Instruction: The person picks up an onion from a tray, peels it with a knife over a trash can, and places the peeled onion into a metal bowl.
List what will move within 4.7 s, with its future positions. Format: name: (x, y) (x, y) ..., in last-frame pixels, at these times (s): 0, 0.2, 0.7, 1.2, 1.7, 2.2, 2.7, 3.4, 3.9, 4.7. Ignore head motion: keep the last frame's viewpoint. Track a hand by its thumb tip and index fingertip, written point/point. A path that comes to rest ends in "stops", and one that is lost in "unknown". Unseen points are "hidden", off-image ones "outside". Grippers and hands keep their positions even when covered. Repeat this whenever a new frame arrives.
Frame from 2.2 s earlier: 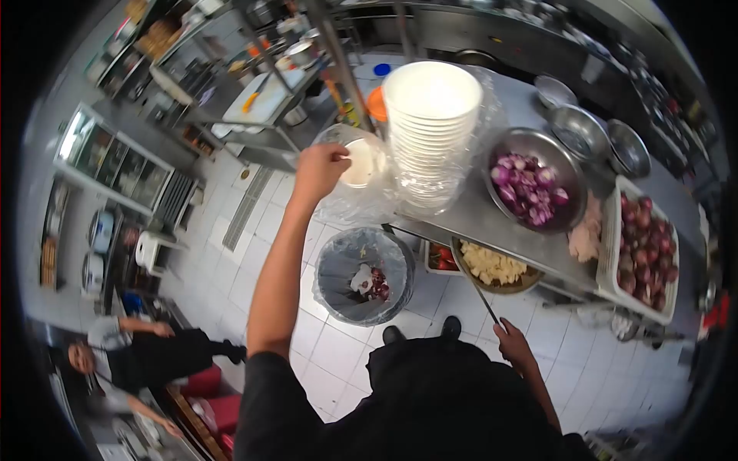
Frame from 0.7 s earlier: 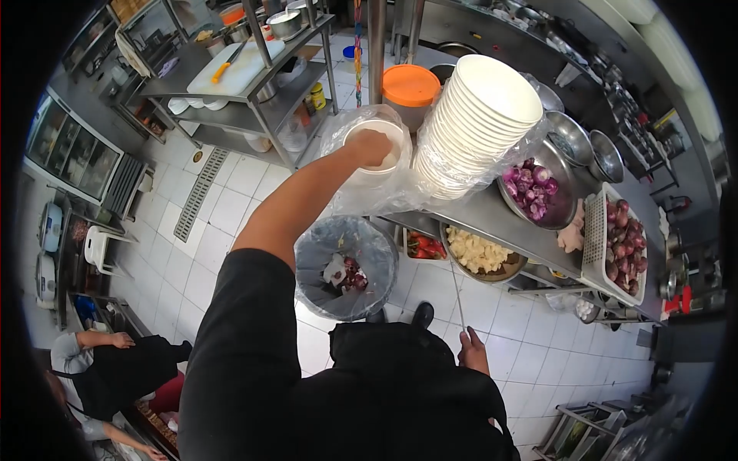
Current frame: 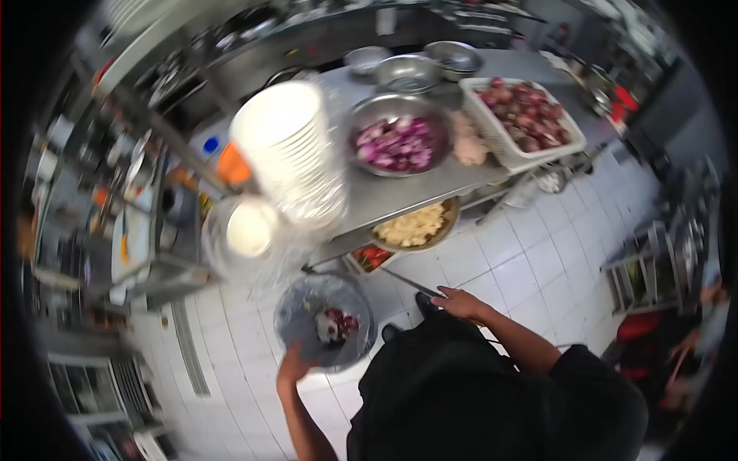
long knife with orange handle: (424, 289) (430, 280) (487, 255) (526, 241) (522, 242) (492, 240) (314, 341) (264, 396) (294, 367) (271, 343)
small red onion: hidden hidden hidden (486, 97) (479, 93) (430, 185) (304, 355) (283, 378) (286, 370) (291, 381)
left hand: (313, 360)/(299, 335) (336, 332)/(330, 319) (499, 148)/(494, 125) (484, 97)/(488, 87) (477, 93)/(481, 86) (437, 182)/(413, 170) (306, 357)/(295, 343) (294, 376)/(274, 376) (295, 374)/(269, 368) (282, 390)/(276, 376)
right hand: (433, 295)/(440, 283) (439, 287)/(446, 277) (498, 260)/(497, 258) (535, 246)/(536, 248) (531, 244)/(531, 247) (506, 237)/(500, 241) (367, 343)/(351, 317) (304, 388)/(284, 358) (285, 363)/(290, 366) (273, 339)/(296, 346)

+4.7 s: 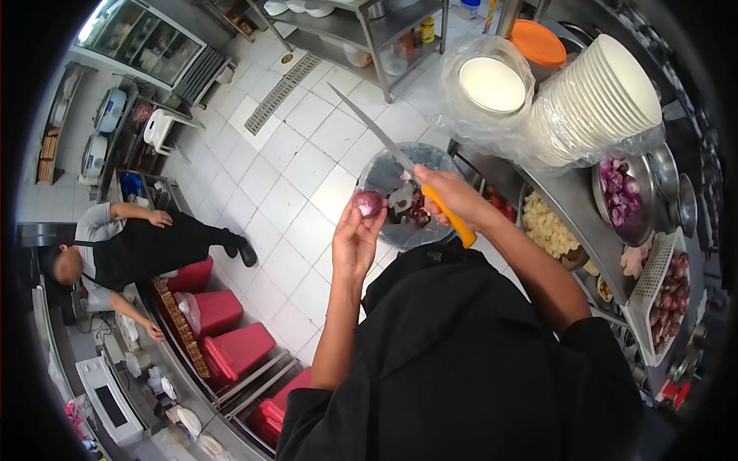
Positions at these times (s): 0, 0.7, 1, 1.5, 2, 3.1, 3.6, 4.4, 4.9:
long knife with orange handle: (406, 164) (381, 180) (391, 177) (386, 187) (378, 185) (368, 177) (402, 171) (389, 172) (363, 169)
small red onion: (368, 204) (360, 201) (362, 200) (387, 186) (394, 191) (391, 198) (387, 201) (376, 202) (387, 187)
left hand: (356, 202)/(362, 185) (347, 201)/(355, 187) (352, 201)/(357, 187) (383, 186)/(384, 171) (392, 190)/(393, 180) (388, 200)/(388, 185) (382, 199)/(382, 186) (372, 202)/(368, 183) (390, 191)/(379, 173)
right hand: (417, 164)/(417, 190) (394, 182)/(391, 176) (397, 178)/(400, 175) (418, 209)/(424, 188) (408, 207)/(416, 179) (403, 201)/(406, 186) (416, 174)/(425, 202) (395, 168)/(391, 173) (408, 203)/(410, 171)

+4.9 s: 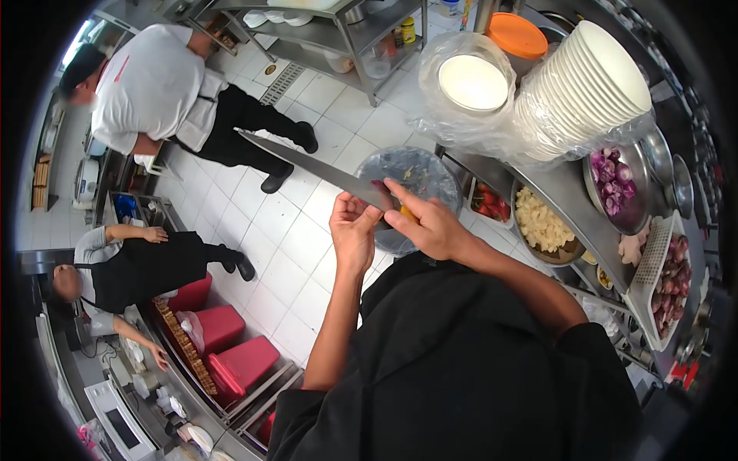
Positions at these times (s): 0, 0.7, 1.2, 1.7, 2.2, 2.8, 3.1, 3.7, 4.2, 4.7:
long knife with orange handle: (346, 182) (345, 185) (378, 185) (382, 185) (370, 191) (347, 184) (333, 190) (360, 192) (370, 186) (333, 206)
small red onion: (372, 197) (362, 202) (365, 206) (355, 214) (344, 218) (356, 207) (354, 206) (357, 209) (351, 214) (352, 215)
left hand: (376, 201)/(363, 184) (376, 208)/(351, 198) (374, 211)/(353, 199) (348, 218)/(342, 198) (338, 220)/(343, 207) (367, 209)/(345, 197) (367, 208)/(344, 198) (370, 213)/(348, 200) (362, 219)/(341, 203) (361, 221)/(344, 207)
right hand: (392, 213)/(394, 180) (384, 215)/(379, 186) (396, 193)/(384, 192) (389, 188)/(384, 192) (379, 193)/(382, 187) (375, 205)/(378, 185) (371, 213)/(373, 191) (379, 202)/(369, 196) (383, 190)/(376, 189) (367, 222)/(367, 198)

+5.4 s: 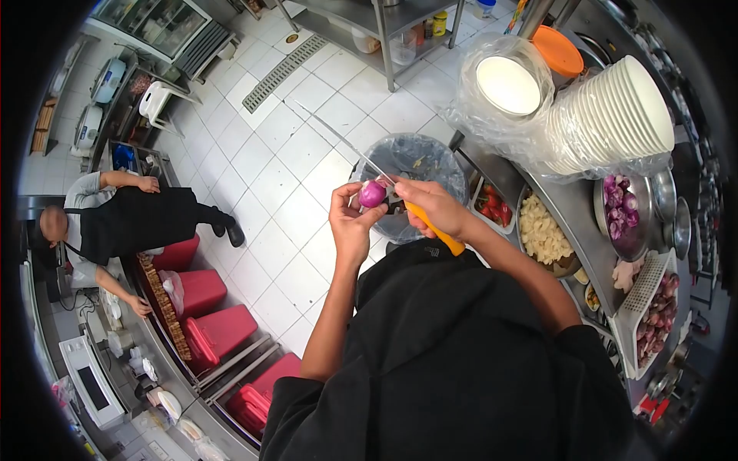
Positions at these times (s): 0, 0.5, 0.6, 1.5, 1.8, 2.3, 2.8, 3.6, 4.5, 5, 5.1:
long knife with orange handle: (383, 174) (382, 172) (380, 172) (376, 175) (345, 179) (351, 179) (385, 169) (378, 172) (358, 178) (386, 168) (380, 170)
left hand: (384, 202)/(361, 182) (382, 195)/(361, 179) (384, 194)/(364, 179) (370, 196)/(356, 184) (369, 195)/(356, 185) (374, 193)/(363, 185) (370, 207)/(360, 183) (370, 203)/(364, 179) (374, 200)/(362, 178) (366, 194)/(356, 175) (365, 193)/(356, 175)
right hand: (399, 184)/(385, 177) (402, 178)/(389, 177) (400, 179)/(386, 177) (387, 178)/(383, 180) (380, 202)/(382, 175) (387, 202)/(385, 172) (399, 172)/(397, 192) (391, 178)/(395, 175) (386, 196)/(380, 179) (396, 168)/(392, 180) (392, 174)/(391, 173)

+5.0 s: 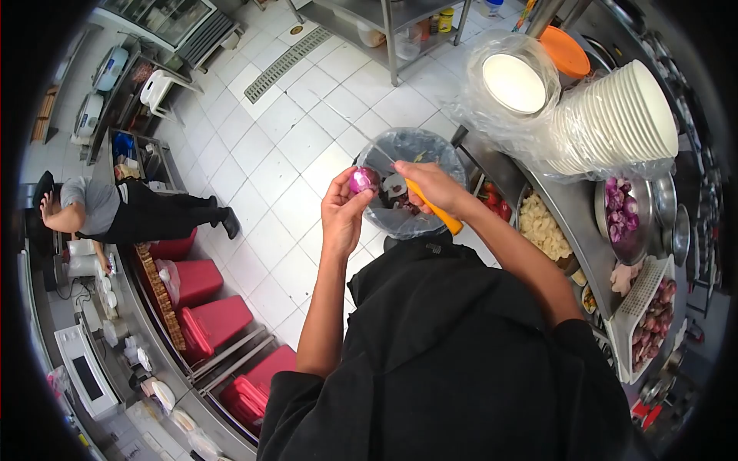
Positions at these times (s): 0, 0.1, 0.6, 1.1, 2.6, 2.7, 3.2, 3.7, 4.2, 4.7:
long knife with orange handle: (389, 160) (382, 162) (382, 160) (344, 171) (385, 157) (390, 161) (373, 164) (373, 173) (397, 166) (382, 169)
small red onion: (364, 181) (365, 182) (364, 181) (369, 177) (375, 181) (379, 178) (384, 180) (382, 187) (372, 189) (375, 186)
left hand: (367, 186)/(358, 166) (366, 184)/(358, 166) (366, 183)/(357, 169) (371, 182)/(364, 167) (377, 186)/(373, 162) (381, 184)/(376, 162) (387, 188)/(385, 170) (388, 195)/(386, 176) (373, 198)/(367, 173) (378, 186)/(369, 168)
right hand: (398, 160)/(394, 173) (395, 166)/(393, 166) (391, 167)/(398, 162) (382, 196)/(388, 162) (401, 167)/(405, 157) (405, 166)/(409, 158) (404, 185)/(407, 160) (401, 194)/(402, 171) (408, 166)/(412, 190) (399, 178)/(403, 162)

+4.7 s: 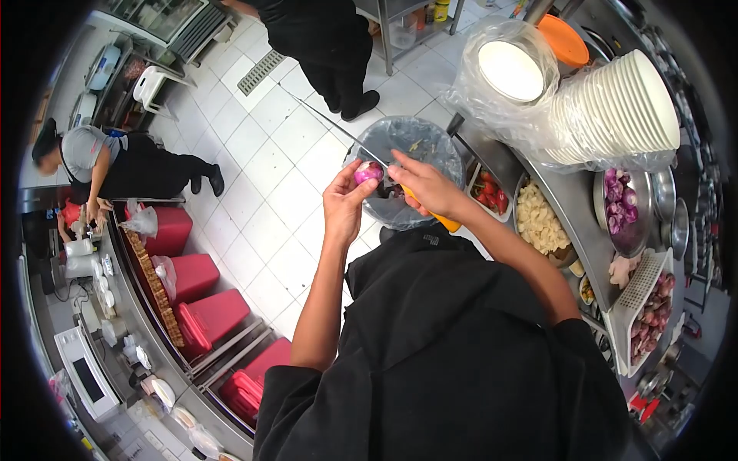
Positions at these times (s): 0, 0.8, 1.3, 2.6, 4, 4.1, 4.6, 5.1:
long knife with orange handle: (376, 158) (350, 167) (355, 169) (348, 165) (382, 155) (385, 157) (346, 170) (357, 159)
left hand: (372, 176)/(362, 158) (376, 180)/(362, 158) (363, 178)/(355, 164) (347, 182)/(349, 176) (362, 193)/(356, 170) (368, 192)/(356, 169) (373, 183)/(364, 168) (373, 184)/(357, 166)
right hand: (393, 168)/(397, 151) (384, 193)/(388, 161) (384, 185)/(382, 166) (375, 183)/(383, 157) (391, 154)/(397, 175) (393, 154)/(392, 170) (381, 195)/(388, 163) (384, 180)/(383, 156)

